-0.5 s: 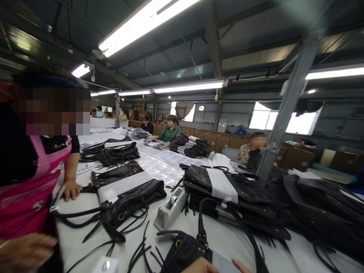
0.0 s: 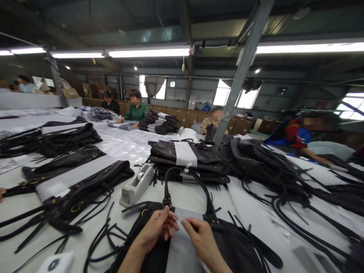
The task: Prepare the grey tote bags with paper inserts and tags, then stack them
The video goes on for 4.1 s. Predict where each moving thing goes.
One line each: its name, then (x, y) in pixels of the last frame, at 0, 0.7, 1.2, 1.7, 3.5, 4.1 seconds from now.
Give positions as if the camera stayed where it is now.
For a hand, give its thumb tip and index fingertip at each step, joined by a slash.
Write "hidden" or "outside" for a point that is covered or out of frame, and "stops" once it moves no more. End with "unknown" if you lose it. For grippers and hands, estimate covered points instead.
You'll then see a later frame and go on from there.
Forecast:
small white hang tag: hidden (193, 270) (193, 268) (193, 265) hidden (163, 220)
left hand: (170, 206)/(177, 218) (177, 213)/(174, 221) (173, 206)/(170, 215) (156, 199)/(157, 196) (165, 201)/(168, 204) (163, 195)/(162, 197)
right hand: (182, 217)/(181, 229) (190, 235)/(187, 226) (177, 217)/(172, 219) (188, 217)/(186, 225) (168, 202)/(163, 206) (165, 196)/(161, 196)

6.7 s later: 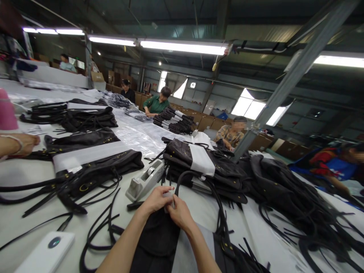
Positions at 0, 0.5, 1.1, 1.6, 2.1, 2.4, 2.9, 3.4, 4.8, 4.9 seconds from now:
dark grey tote bag with white paper band: (191, 250) (191, 250) (191, 250) (191, 250) (191, 250) (191, 250) (191, 250) (191, 250) outside outside
small white hang tag: (169, 199) (162, 211) (165, 215) (183, 255) (174, 251) (174, 255) (163, 245) (181, 239) (187, 231) (188, 231)
left hand: (173, 199)/(177, 191) (163, 202)/(174, 193) (177, 212)/(178, 209) (183, 213)/(189, 201) (173, 243)/(176, 237) (176, 256)/(175, 239) (170, 236)/(162, 232) (194, 228)/(183, 235) (182, 222)/(182, 213) (181, 222)/(183, 214)
right hand: (169, 205)/(166, 199) (187, 215)/(182, 206) (193, 220)/(186, 208) (216, 266)/(211, 247) (212, 259)/(210, 254) (205, 261)/(205, 267) (210, 272)/(204, 254) (213, 270)/(204, 252) (209, 270)/(206, 245) (207, 270)/(205, 244)

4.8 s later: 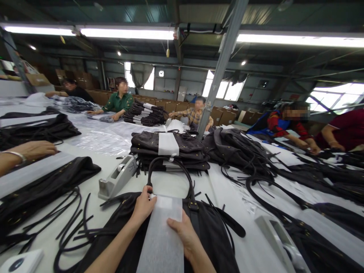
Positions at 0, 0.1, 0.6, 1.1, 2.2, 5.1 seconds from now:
dark grey tote bag with white paper band: (164, 237) (163, 237) (162, 238) (152, 249) (152, 249) (175, 107)
left hand: (154, 197)/(153, 190) (152, 197)/(153, 191) (155, 202)/(156, 198) (153, 200)/(152, 193) outside (137, 96)/(139, 96)
right hand: (169, 219)/(171, 205) (169, 220)/(171, 205) (170, 221)/(172, 205) (161, 230)/(168, 212) outside (220, 93)/(220, 95)

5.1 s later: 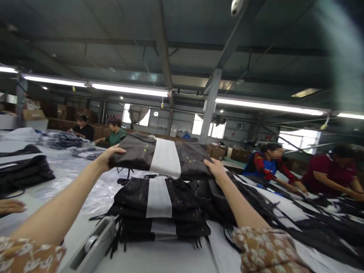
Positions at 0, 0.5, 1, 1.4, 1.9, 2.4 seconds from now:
dark grey tote bag with white paper band: (165, 157) (160, 196) (160, 199) (160, 199) (160, 199) (158, 196)
left hand: (126, 152)/(129, 149) (123, 192)/(122, 189) (119, 197)/(116, 194) (118, 197)/(116, 193) unknown
right hand: (208, 152)/(207, 153) (194, 197)/(195, 202) (196, 203)/(195, 205) (196, 201)/(198, 199) (180, 211)/(181, 205) (179, 210)/(181, 205)

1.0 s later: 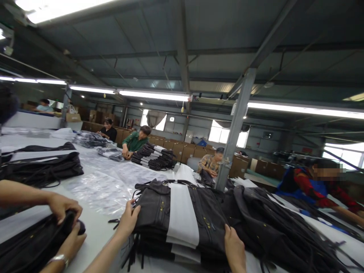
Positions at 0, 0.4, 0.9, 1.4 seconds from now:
right hand: (227, 227)/(224, 229) (228, 225)/(229, 222) (208, 234)/(208, 226) (206, 233)/(208, 226)

